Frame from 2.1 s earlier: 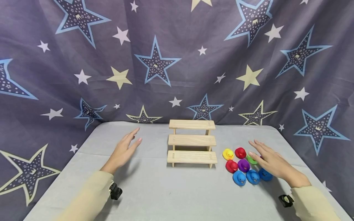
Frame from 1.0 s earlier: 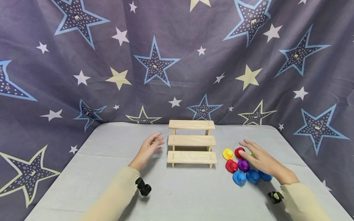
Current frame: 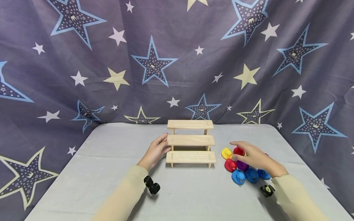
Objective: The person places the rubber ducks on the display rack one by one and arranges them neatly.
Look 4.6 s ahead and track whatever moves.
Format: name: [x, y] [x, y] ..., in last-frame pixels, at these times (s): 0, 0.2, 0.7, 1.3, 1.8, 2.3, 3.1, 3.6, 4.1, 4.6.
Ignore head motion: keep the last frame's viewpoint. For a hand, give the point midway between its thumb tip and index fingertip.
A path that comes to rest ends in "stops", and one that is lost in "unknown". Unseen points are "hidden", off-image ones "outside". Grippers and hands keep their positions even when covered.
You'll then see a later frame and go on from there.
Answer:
yellow rubber duck: [227, 153] [227, 153] [227, 153] [227, 153] [227, 153] [228, 151] [226, 138] [217, 132] [198, 127] [184, 125]
right hand: [227, 150] [226, 149] [222, 150] [223, 154] [222, 155] [223, 152] [221, 138] [211, 133] [193, 128] [179, 125]

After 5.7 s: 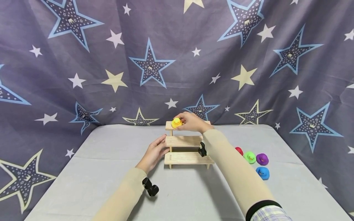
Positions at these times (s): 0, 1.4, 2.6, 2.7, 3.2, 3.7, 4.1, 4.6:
right hand: [172, 124] [176, 121] [210, 134] [211, 137] [216, 153] [221, 165] stops

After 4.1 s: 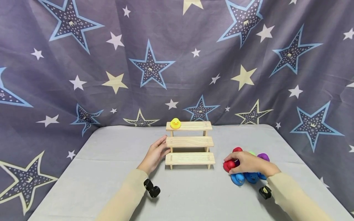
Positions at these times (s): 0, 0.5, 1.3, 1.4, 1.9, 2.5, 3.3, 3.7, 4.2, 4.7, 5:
red rubber duck: [229, 166] [229, 165] [230, 156] [229, 154] [226, 146] [213, 134] [194, 124] [190, 122] stops
right hand: [222, 166] [222, 165] [223, 157] [223, 155] [220, 146] [207, 135] [188, 124] [184, 122] stops

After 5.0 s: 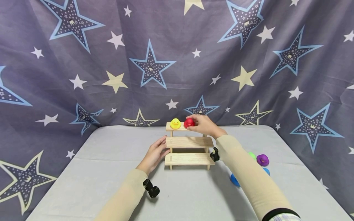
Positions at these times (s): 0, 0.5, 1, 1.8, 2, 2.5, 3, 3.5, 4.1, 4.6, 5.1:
red rubber duck: [238, 154] [238, 154] [238, 154] [238, 154] [238, 154] [238, 154] [237, 153] [237, 152] [237, 152] [238, 147] [236, 142]
right hand: [183, 123] [186, 124] [195, 126] [212, 134] [216, 136] [225, 145] [229, 152] [230, 154] [230, 153] [230, 146] [228, 142]

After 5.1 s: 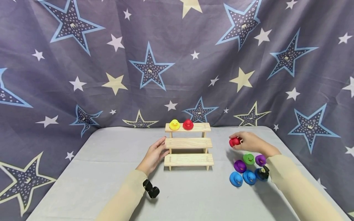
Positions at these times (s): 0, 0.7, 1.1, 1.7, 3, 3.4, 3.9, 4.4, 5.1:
red rubber duck: [235, 142] [223, 132] [212, 127] [202, 124] stops
right hand: [227, 142] [216, 133] [206, 128] [196, 123] [195, 123] [196, 123] [203, 124] [209, 128] [223, 136]

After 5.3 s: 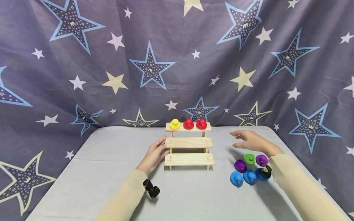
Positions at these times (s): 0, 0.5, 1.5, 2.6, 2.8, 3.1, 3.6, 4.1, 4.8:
green rubber duck: [249, 159] [249, 159] [249, 157] [250, 155] [250, 153] [249, 151] [242, 148] [230, 145] [205, 144]
right hand: [227, 139] [236, 149] [242, 159] [242, 156] [242, 154] [240, 152] [234, 148] [222, 146] [198, 144]

